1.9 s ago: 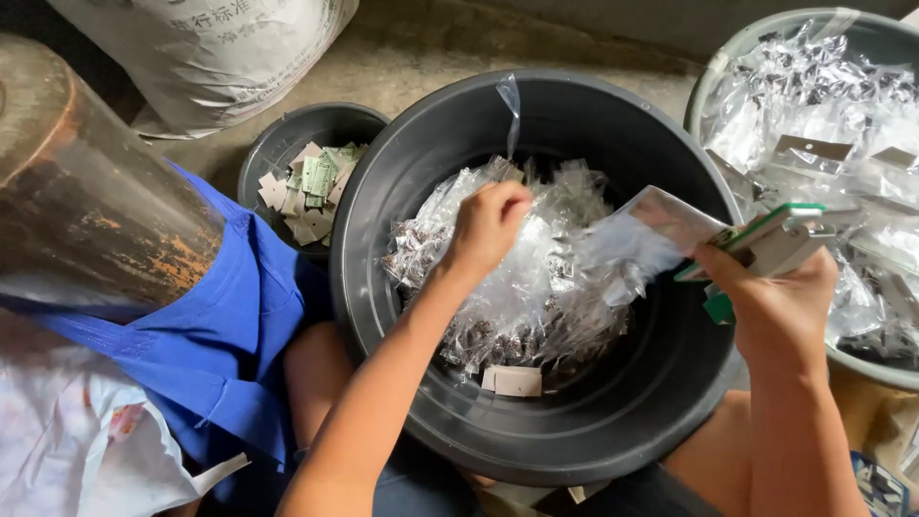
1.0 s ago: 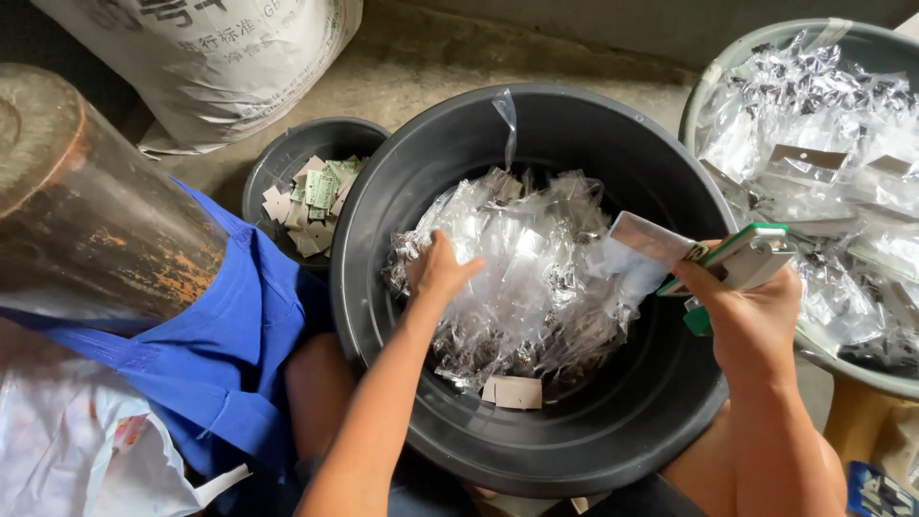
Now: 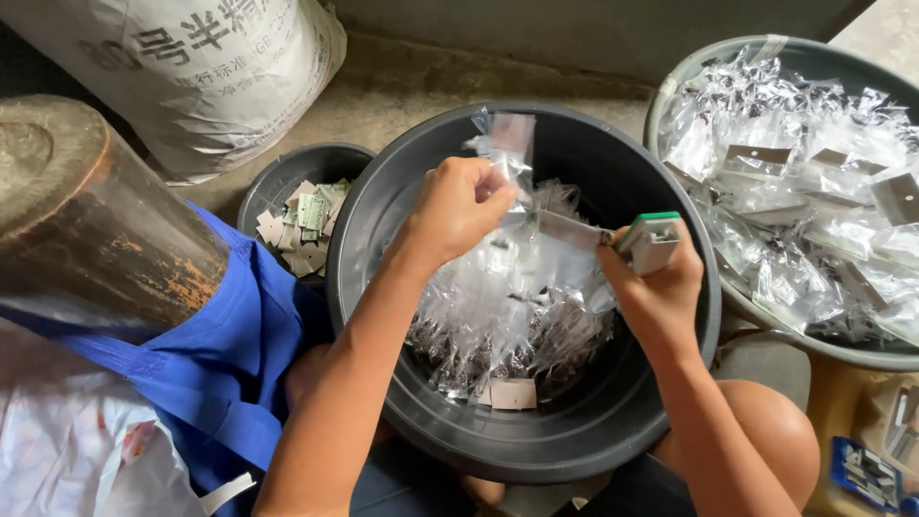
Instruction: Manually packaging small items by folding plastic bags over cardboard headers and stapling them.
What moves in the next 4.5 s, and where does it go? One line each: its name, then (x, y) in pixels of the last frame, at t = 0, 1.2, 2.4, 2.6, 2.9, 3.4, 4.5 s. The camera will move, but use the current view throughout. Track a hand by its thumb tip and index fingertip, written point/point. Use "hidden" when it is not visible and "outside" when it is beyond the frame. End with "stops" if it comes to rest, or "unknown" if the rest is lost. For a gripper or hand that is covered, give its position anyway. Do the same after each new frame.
green and white stapler: (650, 244) (648, 262) (646, 222) (617, 222) (626, 233) (601, 231) (608, 285)
cardboard header with clear packets: (569, 236) (574, 272) (561, 275) (567, 291) (566, 286) (559, 304) (566, 263)
small clear plastic packet: (505, 165) (554, 297) hidden hidden hidden hidden hidden
left hand: (507, 196)/(507, 200) (577, 272)/(585, 257) (550, 280)/(538, 275) (579, 292)/(562, 280) (550, 293)/(543, 289) (561, 295)/(546, 289) (555, 288)/(551, 246)
right hand: (602, 250)/(621, 237) (585, 278)/(616, 250) (641, 190)/(637, 222) (591, 192)/(601, 231) (631, 198)/(627, 225) (570, 211)/(583, 237) (585, 288)/(601, 273)

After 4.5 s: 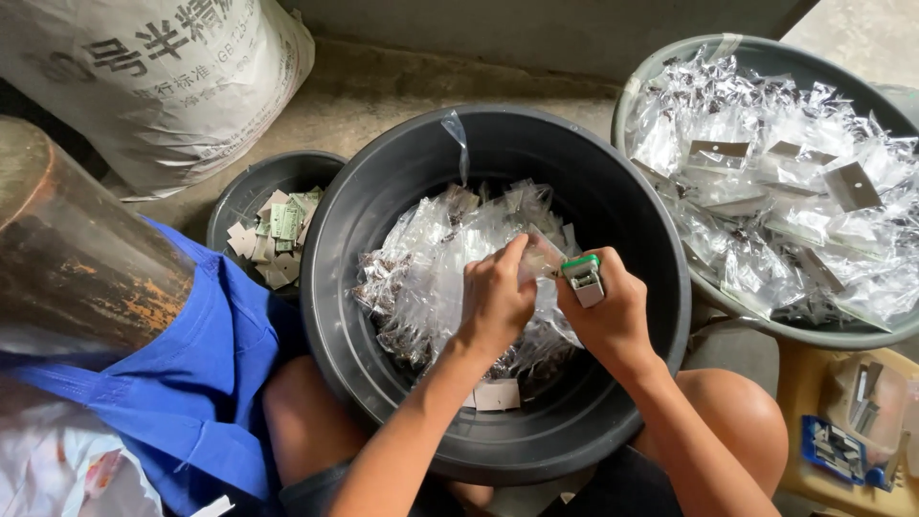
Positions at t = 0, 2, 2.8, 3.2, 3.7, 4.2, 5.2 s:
green and white stapler: (583, 279) (896, 111) (704, 236) (579, 318) (658, 236) (618, 251) (631, 249)
cardboard header with clear packets: (541, 258) (858, 185) hidden hidden hidden hidden hidden
cardboard header with clear packets: (495, 395) (494, 415) (513, 336) (522, 273) (585, 224) (554, 240) (554, 258)
small clear plastic packet: hidden hidden hidden hidden hidden (478, 224) (545, 298)
left hand: (532, 284)/(526, 242) (482, 413)/(491, 399) (508, 337)/(503, 339) (523, 273)/(509, 248) (459, 287)/(453, 294) (477, 230)/(461, 231) (555, 278)/(565, 249)
right hand: (561, 283)/(576, 266) outside/(910, 132) unknown

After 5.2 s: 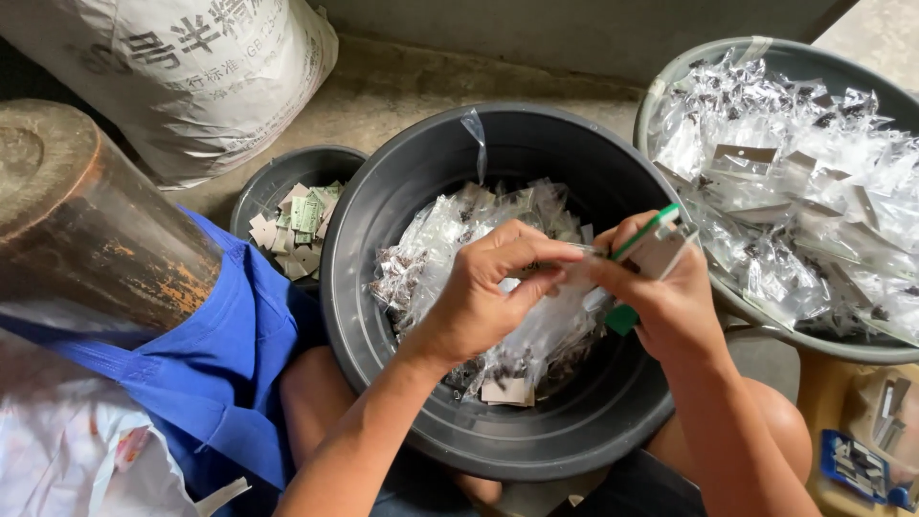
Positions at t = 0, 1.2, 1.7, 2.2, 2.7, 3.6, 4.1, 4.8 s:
green and white stapler: (648, 253) (675, 238) (677, 237) (665, 243) (660, 240) (642, 210) (661, 221) (604, 195)
cardboard header with clear packets: (572, 258) (600, 245) (603, 245) (593, 249) (588, 248) (557, 216) (568, 227) (554, 264)
small clear plastic packet: (560, 299) (574, 271) (586, 276) (583, 277) (583, 275) hidden hidden hidden
small clear plastic packet: hidden hidden hidden hidden (460, 213) (551, 202) (544, 276) hidden
left hand: (571, 279)/(582, 250) (511, 242)/(508, 242) (443, 260)/(445, 264) (478, 270)/(466, 256) (445, 206)/(447, 212) (535, 241)/(531, 203) (550, 254)/(569, 229) (568, 269)/(557, 255)
right hand: (594, 257)/(622, 239) (625, 243)/(636, 236) (632, 243)/(639, 240) (621, 248)/(627, 245) (617, 248)/(626, 244) (585, 217)/(614, 206) (587, 231)/(614, 224) (581, 171)/(588, 207)

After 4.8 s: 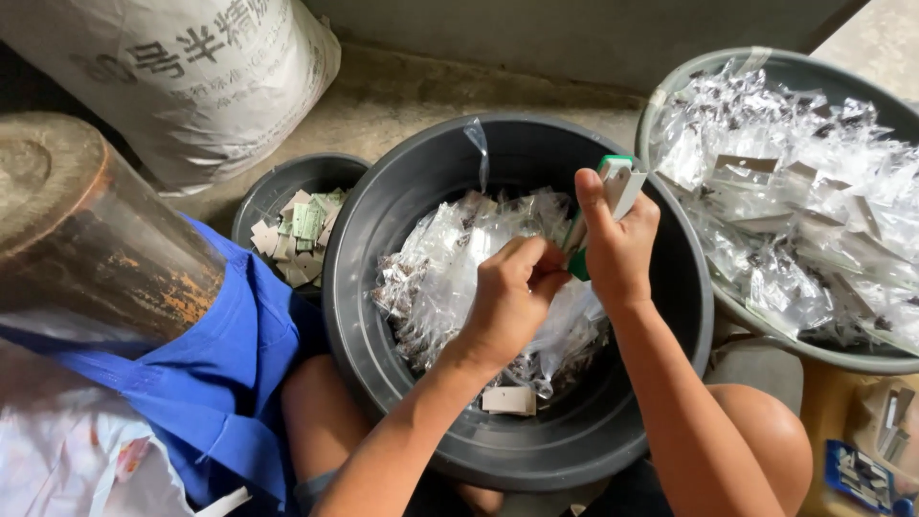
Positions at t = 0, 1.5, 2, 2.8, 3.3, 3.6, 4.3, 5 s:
green and white stapler: (606, 201) (636, 257) (611, 284) (603, 283) (610, 275) (651, 243) (597, 219) (609, 266)
cardboard header with clear packets: (557, 270) (559, 252) (530, 276) (501, 282) (539, 280) (544, 278) (549, 293) (547, 252)
small clear plastic packet: hidden (455, 223) (492, 202) (531, 264) (519, 319) hidden hidden hidden
left hand: (571, 274)/(560, 261) (461, 227)/(451, 232) (496, 228)/(486, 207) (526, 291)/(509, 223) (526, 295)/(535, 281) (550, 289)/(545, 273) (552, 291)/(542, 285) (567, 317)/(513, 224)
right hand: (584, 177)/(591, 213) (582, 274)/(605, 260) (559, 294)/(580, 283) (546, 289)/(564, 273) (556, 275)/(585, 273) (631, 213)/(622, 227) (571, 196)/(578, 234) (573, 281)/(589, 264)

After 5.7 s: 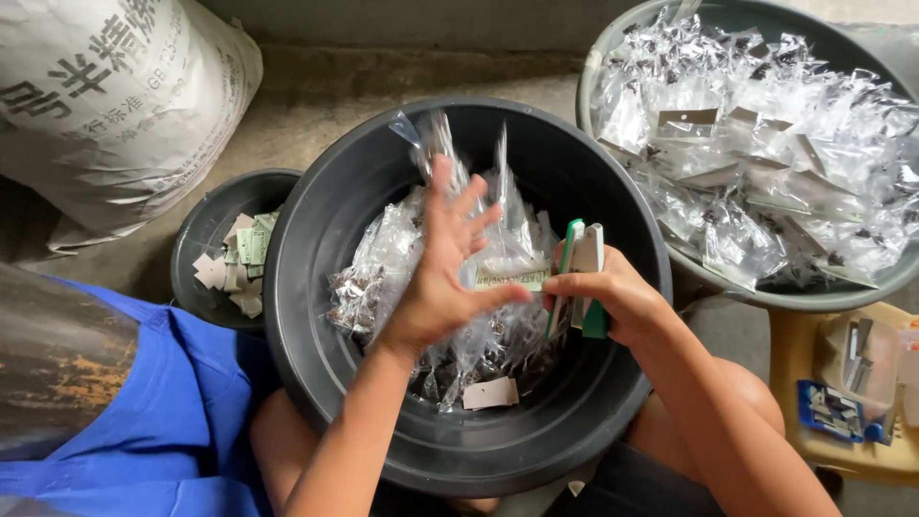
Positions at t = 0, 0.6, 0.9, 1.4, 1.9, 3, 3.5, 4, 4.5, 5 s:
green and white stapler: (580, 270) (585, 267) (601, 269) (596, 285) (595, 283) hidden (808, 136) (705, 209) (540, 326) (595, 226)
cardboard header with clear packets: (510, 277) (518, 291) (535, 290) (518, 278) (515, 290) (748, 64) (769, 132) hidden hidden hidden
cardboard header with clear packets: (490, 393) (490, 393) (490, 393) (490, 393) (490, 393) (490, 393) (491, 418) (492, 399) (488, 276) (541, 224)
left hand: (516, 286)/(442, 164) (508, 269)/(486, 212) (545, 294)/(545, 284) (537, 285)/(512, 275) (518, 298)/(503, 292) (500, 384)/(503, 375) (474, 412)/(484, 404) (498, 364)/(497, 361) (477, 256)/(473, 254) (428, 247)/(429, 255)
right hand: (540, 291)/(555, 281) (546, 291)/(562, 277) (557, 284)/(573, 274) (550, 317)/(563, 291) (553, 316)/(568, 292) (809, 33)/(819, 61) (809, 139)/(831, 137) (786, 153)/(800, 159) (525, 325)/(527, 304) (562, 245)/(577, 228)

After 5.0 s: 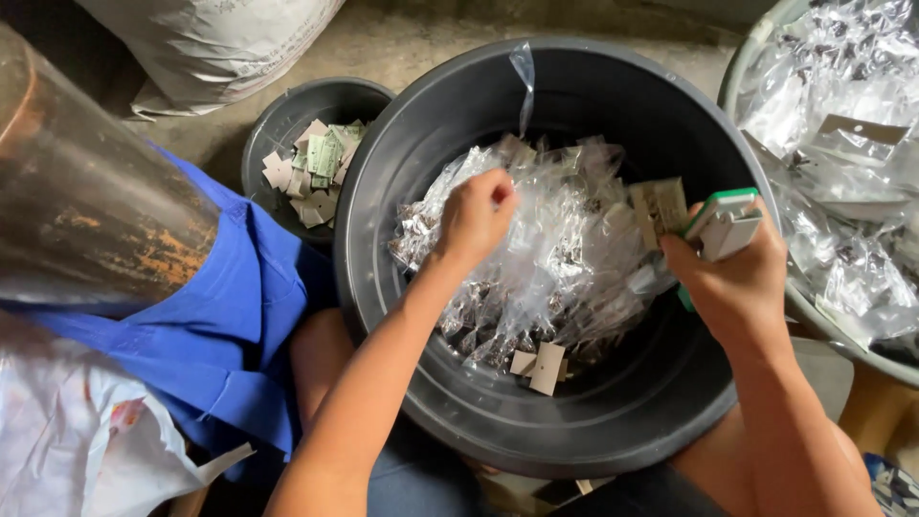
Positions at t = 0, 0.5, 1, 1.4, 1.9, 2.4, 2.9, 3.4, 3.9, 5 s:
green and white stapler: (722, 230) (728, 237) (648, 223) (707, 245) (739, 226) (655, 203) (747, 231) (713, 232) (696, 252) (708, 236)
cardboard header with clear packets: (659, 211) (647, 231) (593, 221) (594, 260) (570, 252) (585, 270) (657, 228) (631, 231) (623, 253) (609, 252)
left hand: (514, 204)/(513, 212) (499, 214)/(478, 214) (559, 244)/(563, 226) (616, 263)/(616, 240) (581, 257)/(573, 232) (610, 284)/(593, 268) (512, 199)/(495, 210) (459, 203)/(456, 204) (475, 231)/(467, 238) (617, 248)/(631, 236)
right hand: (674, 240)/(698, 226) (675, 246)/(696, 228) (602, 230)/(630, 212) (619, 250)/(653, 228) (749, 194)/(730, 173) (639, 177)/(636, 207) (685, 230)/(698, 220) (656, 236)/(672, 231) (641, 258)/(661, 248) (636, 235)/(663, 226)

